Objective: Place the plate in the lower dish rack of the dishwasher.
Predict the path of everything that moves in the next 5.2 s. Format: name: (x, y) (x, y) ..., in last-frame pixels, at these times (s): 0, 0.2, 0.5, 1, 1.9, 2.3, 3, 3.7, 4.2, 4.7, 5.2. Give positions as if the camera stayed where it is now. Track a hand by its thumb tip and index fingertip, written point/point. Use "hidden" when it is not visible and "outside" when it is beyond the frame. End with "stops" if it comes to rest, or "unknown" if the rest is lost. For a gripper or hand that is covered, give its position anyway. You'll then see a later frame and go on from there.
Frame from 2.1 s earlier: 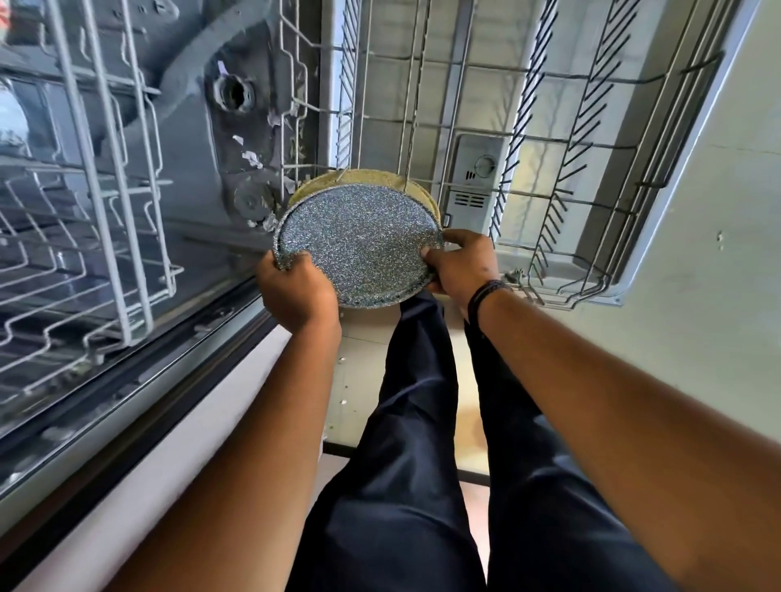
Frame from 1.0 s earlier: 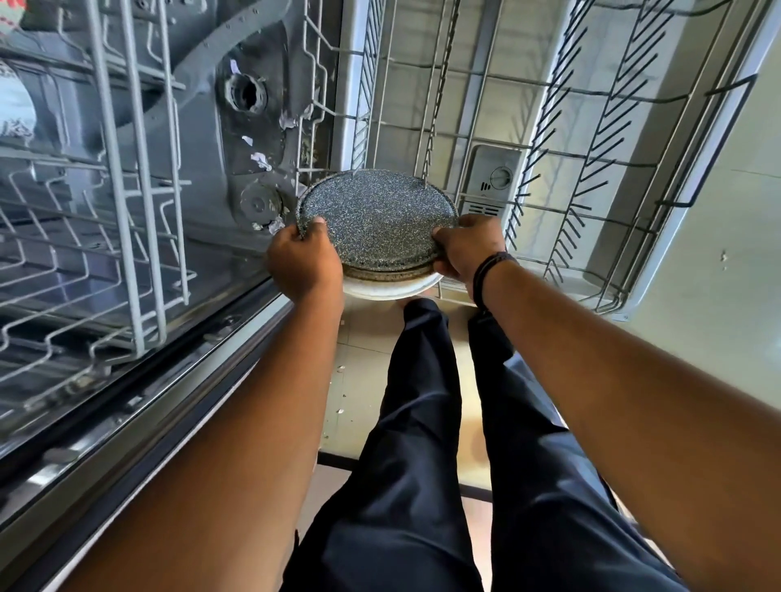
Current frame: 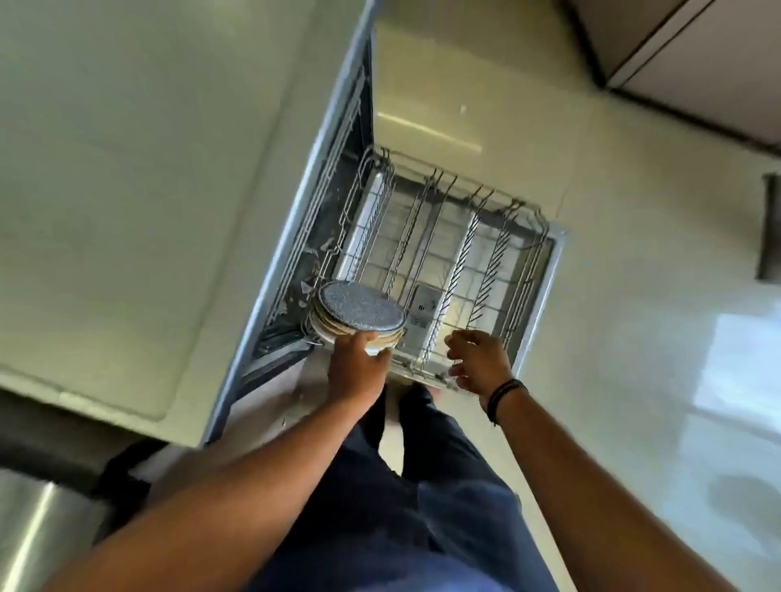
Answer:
left hand: (388, 351)/(376, 341) (385, 347)/(377, 333) (343, 325)/(344, 313) outside outside outside outside outside outside outside outside
right hand: (448, 345)/(447, 342) (489, 302)/(479, 309) (495, 248)/(487, 254) (131, 395)/(136, 402) outside outside outside outside outside outside outside

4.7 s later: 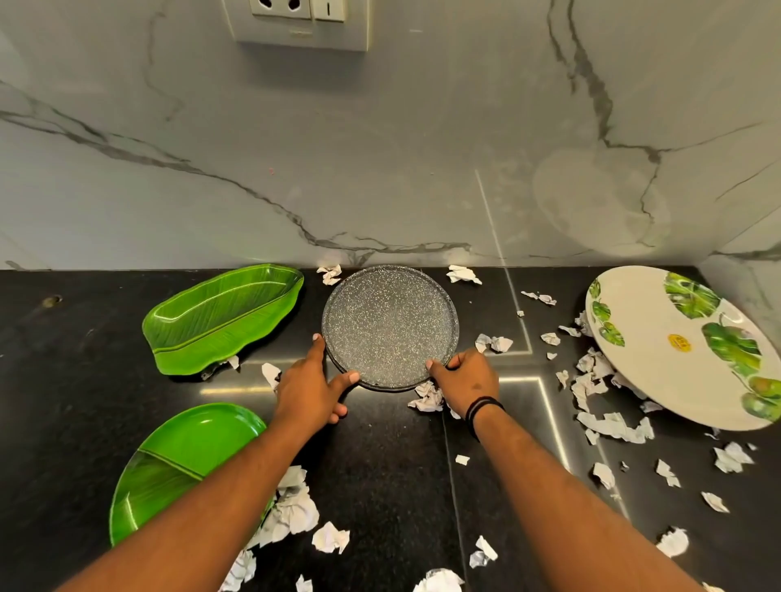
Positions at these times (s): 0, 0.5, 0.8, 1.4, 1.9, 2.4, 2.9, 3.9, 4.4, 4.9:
grey speckled plate: (390, 327) (392, 324) (403, 326) (495, 438) outside hidden hidden outside outside outside
left hand: (355, 373)/(321, 332) (355, 374)/(322, 330) (367, 371)/(336, 332) (431, 377)/(424, 395) outside unknown
right hand: (429, 361)/(449, 377) (429, 361)/(450, 371) (440, 361)/(459, 360) (564, 523)/(598, 535) outside unknown

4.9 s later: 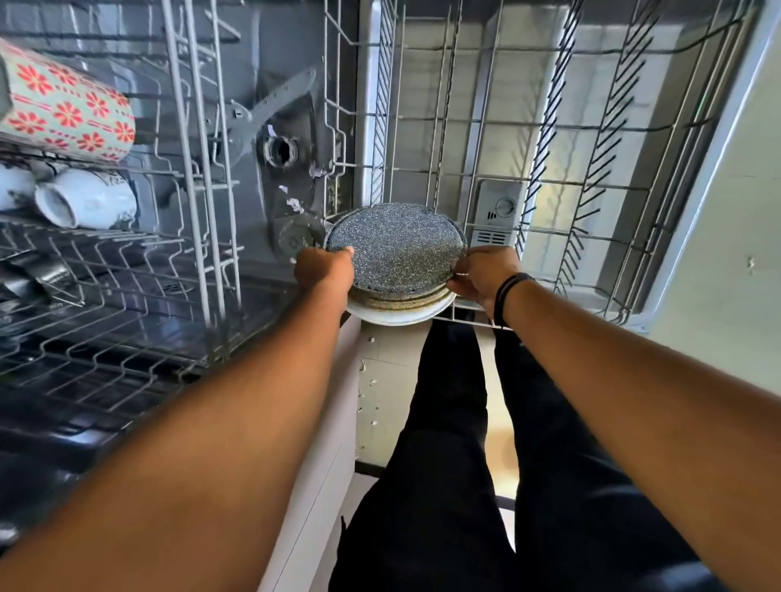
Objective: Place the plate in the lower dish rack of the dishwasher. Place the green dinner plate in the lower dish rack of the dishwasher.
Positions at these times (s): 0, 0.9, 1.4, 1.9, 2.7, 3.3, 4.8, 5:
left hand: (350, 245)/(324, 255) (307, 489)/(299, 454) outside outside outside outside outside outside
right hand: (455, 273)/(458, 260) (418, 448)/(393, 441) outside outside outside outside outside outside

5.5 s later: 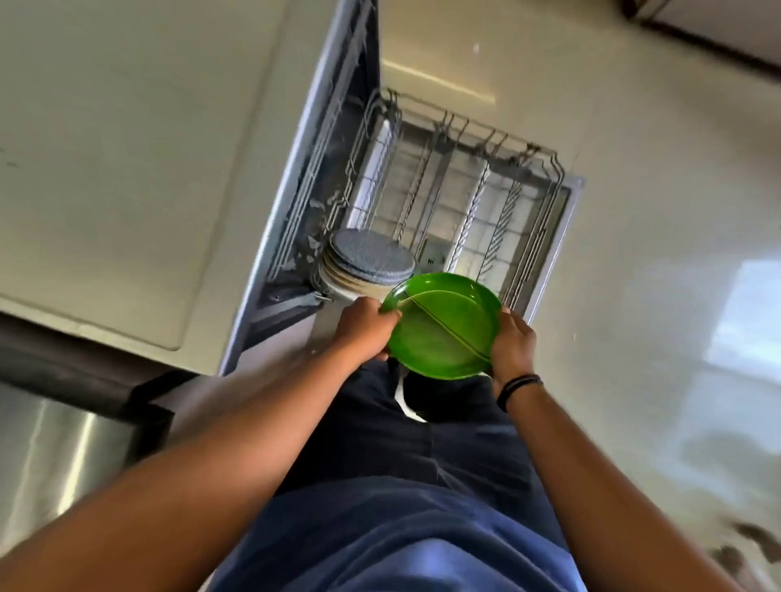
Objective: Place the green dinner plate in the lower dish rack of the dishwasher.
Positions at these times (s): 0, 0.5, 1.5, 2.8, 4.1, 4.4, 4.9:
round green dinner plate: (443, 326) (420, 362) (463, 312) (465, 295) (465, 295) (465, 295) hidden
left hand: (397, 311)/(392, 321) (386, 344)/(380, 345) (428, 302)/(430, 304) (434, 265)/(434, 292) (97, 514)/(116, 500) outside outside
right hand: (498, 311)/(478, 313) (461, 370)/(450, 369) (500, 319)/(488, 316) (505, 286)/(512, 307) (463, 148)/(450, 200) (179, 280)/(195, 330) outside

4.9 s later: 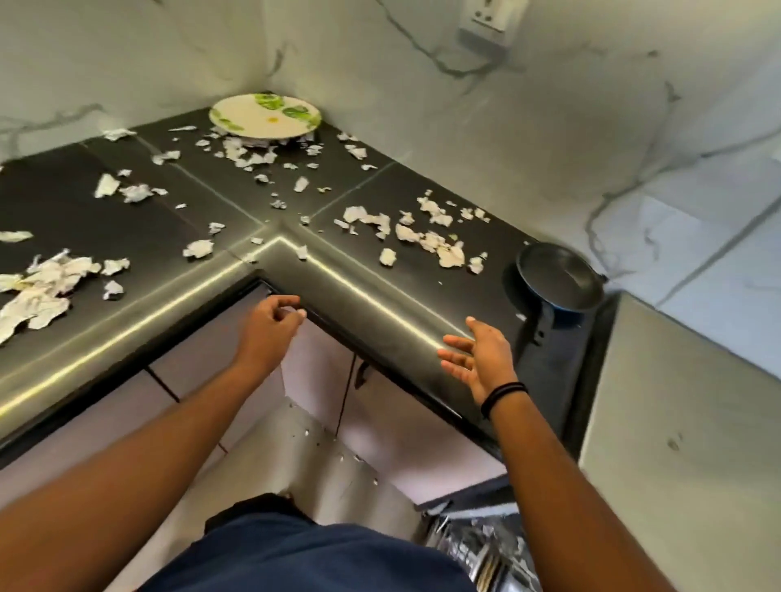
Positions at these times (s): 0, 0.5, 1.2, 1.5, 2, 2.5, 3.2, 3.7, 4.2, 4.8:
green leaf-shaped plate: hidden outside outside outside outside outside (194, 227) (450, 339) outside outside
left hand: (300, 313)/(299, 305) (156, 308)/(160, 303) (127, 291)/(129, 285) outside outside outside (117, 256)/(118, 260) (380, 326)/(379, 333) (581, 544)/(581, 555) outside
right hand: (468, 321)/(464, 326) (258, 243)/(256, 248) (96, 238)/(106, 235) (80, 231)/(98, 230) (82, 229)/(98, 230) (89, 225)/(95, 226) (274, 211)/(265, 224) (521, 367)/(514, 361) outside outside

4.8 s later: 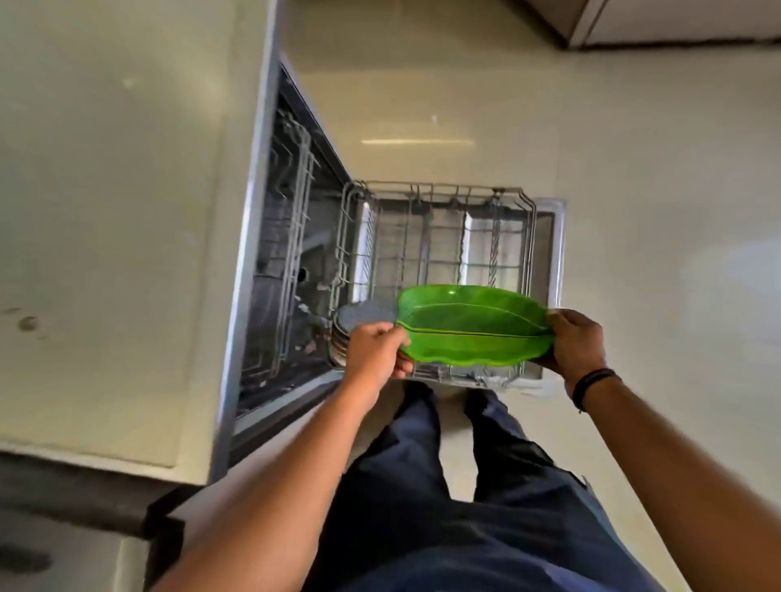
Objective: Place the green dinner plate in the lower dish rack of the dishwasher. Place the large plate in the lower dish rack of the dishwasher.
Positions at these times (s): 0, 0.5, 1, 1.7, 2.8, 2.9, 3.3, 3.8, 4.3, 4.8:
green leaf-shaped plate: (473, 325) (465, 319) (464, 300) (463, 298) (468, 296) (468, 296) (468, 296) (468, 296) hidden hidden
left hand: (402, 342)/(405, 346) (417, 326)/(421, 328) (425, 302)/(429, 301) (434, 284)/(435, 288) (452, 304)/(435, 294) (445, 310)/(430, 300) (365, 299)/(356, 288) (180, 383)/(160, 376) outside outside
right hand: (548, 318)/(539, 318) (517, 317)/(516, 309) (505, 299)/(499, 300) (494, 286)/(490, 294) (496, 284)/(495, 283) (493, 283)/(490, 285) (430, 263)/(429, 275) (224, 286)/(233, 302) outside outside

